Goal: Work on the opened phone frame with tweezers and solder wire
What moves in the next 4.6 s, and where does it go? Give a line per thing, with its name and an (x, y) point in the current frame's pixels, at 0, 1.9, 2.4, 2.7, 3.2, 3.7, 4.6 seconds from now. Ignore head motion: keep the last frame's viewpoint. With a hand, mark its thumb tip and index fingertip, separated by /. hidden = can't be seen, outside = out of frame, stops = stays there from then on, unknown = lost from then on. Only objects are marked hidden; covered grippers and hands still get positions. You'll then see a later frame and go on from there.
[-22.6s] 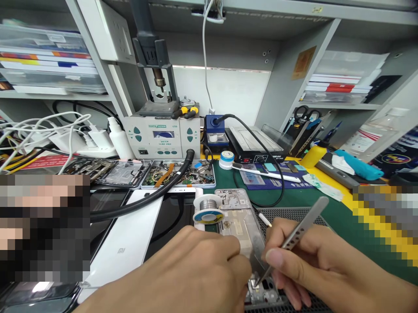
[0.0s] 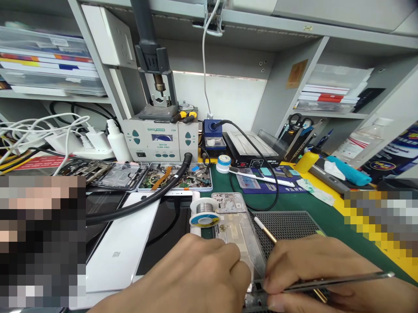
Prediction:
metal tweezers with perforated handle: (330, 282) (305, 255) (305, 255) (305, 255) (302, 244) (303, 255) (330, 272)
left hand: (226, 290)/(224, 311) (233, 291)/(228, 305) (234, 291)/(227, 308) (236, 292)/(227, 307) (235, 287)/(227, 307) (242, 280)/(237, 299) (234, 283)/(234, 301)
right hand: outside/(263, 304) (264, 280)/(269, 280) (264, 285)/(269, 283) (269, 285)/(275, 289) (261, 285)/(280, 288) (278, 303)/(275, 290) outside/(279, 311)

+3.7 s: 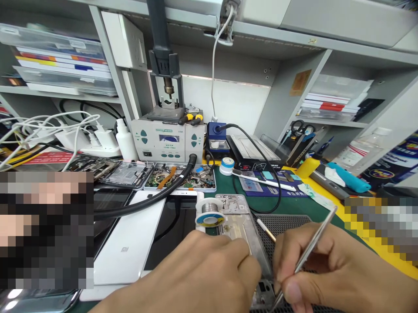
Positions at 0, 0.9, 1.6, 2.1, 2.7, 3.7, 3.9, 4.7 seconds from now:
metal tweezers with perforated handle: (306, 256) (332, 272) (308, 230) (306, 234) (304, 237) (310, 246) (310, 235) (303, 231)
left hand: (246, 279)/(242, 296) (237, 282)/(239, 298) (232, 261)/(235, 283) (234, 268)/(237, 283) (235, 265)/(240, 279) (240, 274)/(237, 289) (230, 261)/(237, 278) (230, 258)/(243, 276)
right hand: (282, 300)/(279, 288) outside/(283, 308) (265, 250)/(287, 253) (258, 250)/(284, 257) (253, 250)/(263, 256) (267, 263)/(285, 273) (266, 245)/(277, 259) (262, 246)/(279, 256)

